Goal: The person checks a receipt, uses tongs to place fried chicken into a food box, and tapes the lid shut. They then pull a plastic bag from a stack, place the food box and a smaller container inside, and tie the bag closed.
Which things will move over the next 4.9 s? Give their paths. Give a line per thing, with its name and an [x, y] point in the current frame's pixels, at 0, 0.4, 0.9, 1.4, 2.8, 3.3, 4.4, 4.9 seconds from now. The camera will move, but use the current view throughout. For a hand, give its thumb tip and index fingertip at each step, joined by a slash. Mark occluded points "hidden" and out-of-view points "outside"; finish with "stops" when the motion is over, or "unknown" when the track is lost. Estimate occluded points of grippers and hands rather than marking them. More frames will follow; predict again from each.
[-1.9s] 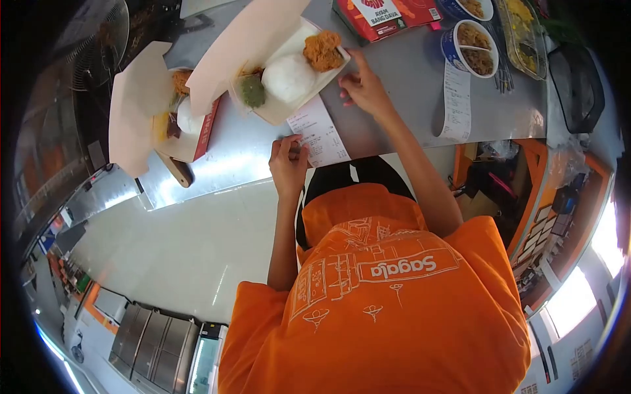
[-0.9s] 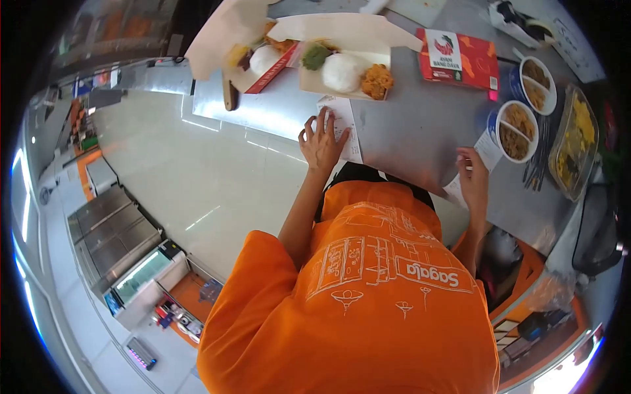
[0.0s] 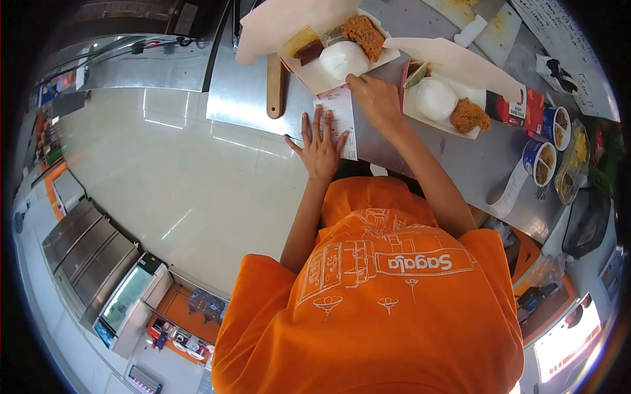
white and red takeaway box with rice and green sauce: [444, 98] [444, 98] [441, 95] [479, 149] [469, 151] stops
white and red takeaway box with rice and dark sauce: [335, 53] [346, 62] stops
left hand: [346, 135]/[327, 114] [341, 127]/[322, 118] [405, 115]/[397, 92] [453, 173]/[440, 159] [494, 201]/[500, 194] [498, 204]/[503, 195] [498, 209]/[503, 198] [495, 200]/[496, 192]
right hand: [353, 88]/[355, 84] [350, 115]/[346, 99] [519, 210]/[525, 211] [508, 204]/[513, 196] [505, 210]/[508, 206] [528, 202]/[532, 199] [539, 72]/[537, 63] outside

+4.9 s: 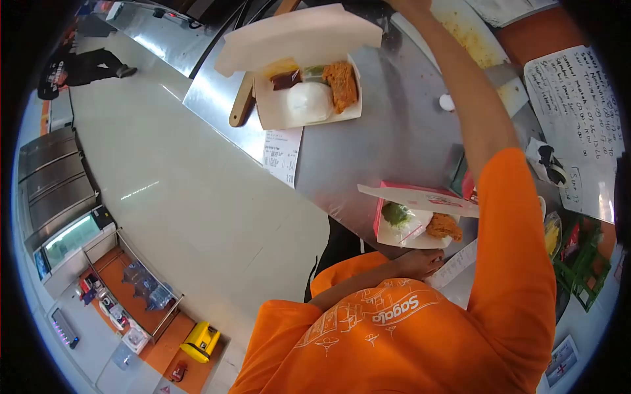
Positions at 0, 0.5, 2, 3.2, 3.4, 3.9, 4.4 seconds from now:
long black tongs: hidden [564, 121] [492, 251] [473, 301] [465, 304] [457, 303] [458, 306]
left hand: [432, 274]/[436, 266] [434, 273]/[437, 267] [436, 269]/[440, 268] [392, 254]/[370, 246] [385, 236]/[373, 218] [386, 234]/[380, 216] [386, 233]/[381, 212]
right hand: outside [561, 155]/[580, 129] [521, 316]/[529, 290] [464, 328]/[478, 313] [454, 333]/[472, 318] [446, 336]/[466, 321] [445, 343]/[464, 327]

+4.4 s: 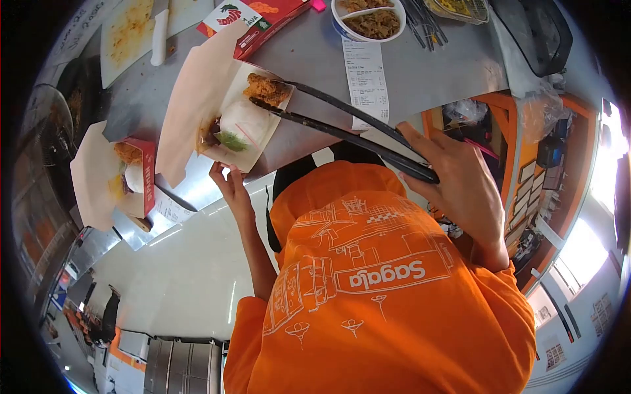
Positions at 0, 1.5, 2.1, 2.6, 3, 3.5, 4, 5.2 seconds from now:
long black tongs: [347, 123] [270, 125] [256, 114] [216, 144] [218, 141] [282, 115] [136, 199] [113, 205]
small knobbly fried chicken piece: [266, 90] [222, 99] [224, 108] [200, 133] [207, 110] [217, 100] [120, 173] [124, 193]
left hand: [233, 165]/[221, 158] [197, 191]/[196, 188] [181, 225]/[178, 226] [176, 230]/[172, 232] [156, 228]/[152, 230] [156, 226]/[151, 228] [137, 223]/[138, 218] [130, 219]/[132, 211]
right hand: [409, 176]/[407, 128] [395, 158]/[371, 82] [372, 136]/[361, 40] [301, 192]/[305, 91] [293, 170]/[289, 100] [405, 188]/[412, 112] [200, 283]/[195, 215] [134, 231]/[125, 197]

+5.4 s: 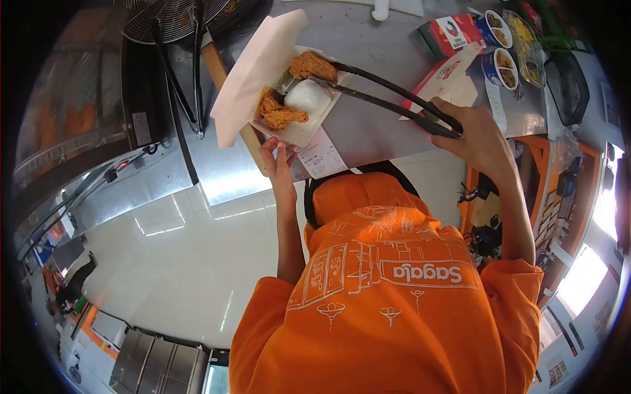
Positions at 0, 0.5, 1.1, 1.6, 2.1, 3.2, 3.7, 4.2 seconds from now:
white and red takeaway box with rice and green sauce: [446, 87] [446, 87] [446, 87] [446, 87] [446, 96] [455, 112] [443, 111] [453, 114]
long black tongs: [389, 96] [434, 119] [517, 139] outside outside stops
large oblong fried chicken piece: [314, 68] [322, 56] [445, 81] [437, 90] stops
left hand: [279, 144]/[276, 138] [284, 148]/[276, 143] [413, 145]/[397, 140] [430, 122]/[405, 101] [409, 116]/[417, 98] [437, 128]/[423, 122] [450, 101]/[425, 100] [468, 131]/[449, 134]
right hand: [435, 139]/[438, 104] [473, 174]/[480, 138] [531, 181]/[538, 157] outside [477, 48]/[465, 28] [479, 119]/[487, 98] [541, 84]/[538, 81] [533, 71]/[535, 66]

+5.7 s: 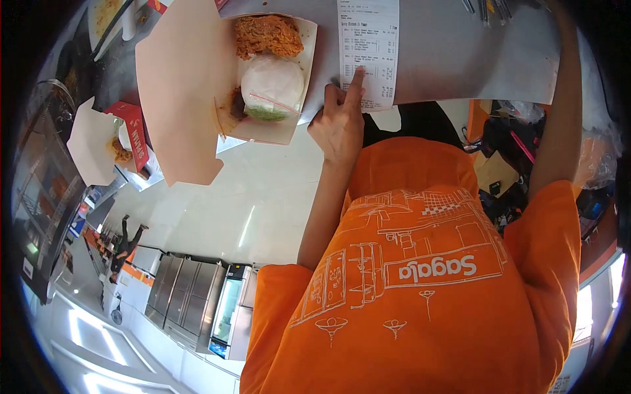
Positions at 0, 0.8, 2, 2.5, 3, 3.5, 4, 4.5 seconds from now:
left hand: [357, 91]/[357, 72] [357, 90]/[361, 68] [360, 95]/[366, 60] [358, 96]/[365, 59] [359, 98]/[364, 60] [280, 106]/[262, 104] [181, 150]/[168, 167] unknown

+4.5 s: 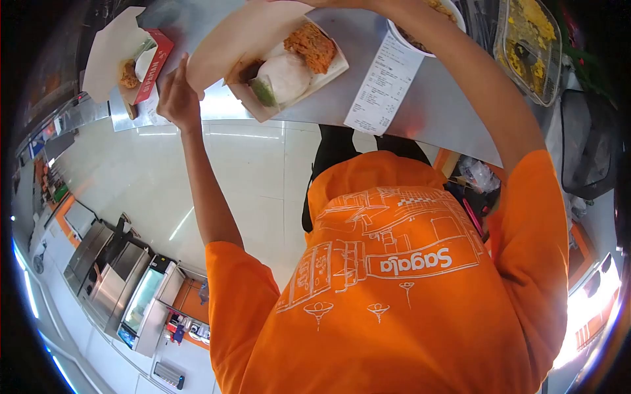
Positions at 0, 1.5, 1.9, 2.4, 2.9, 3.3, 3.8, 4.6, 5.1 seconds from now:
white and red takeaway box with rice and green sauce: hidden [281, 69] [282, 68] [280, 67] [281, 66] [278, 65] [273, 54] [282, 53] [291, 51]

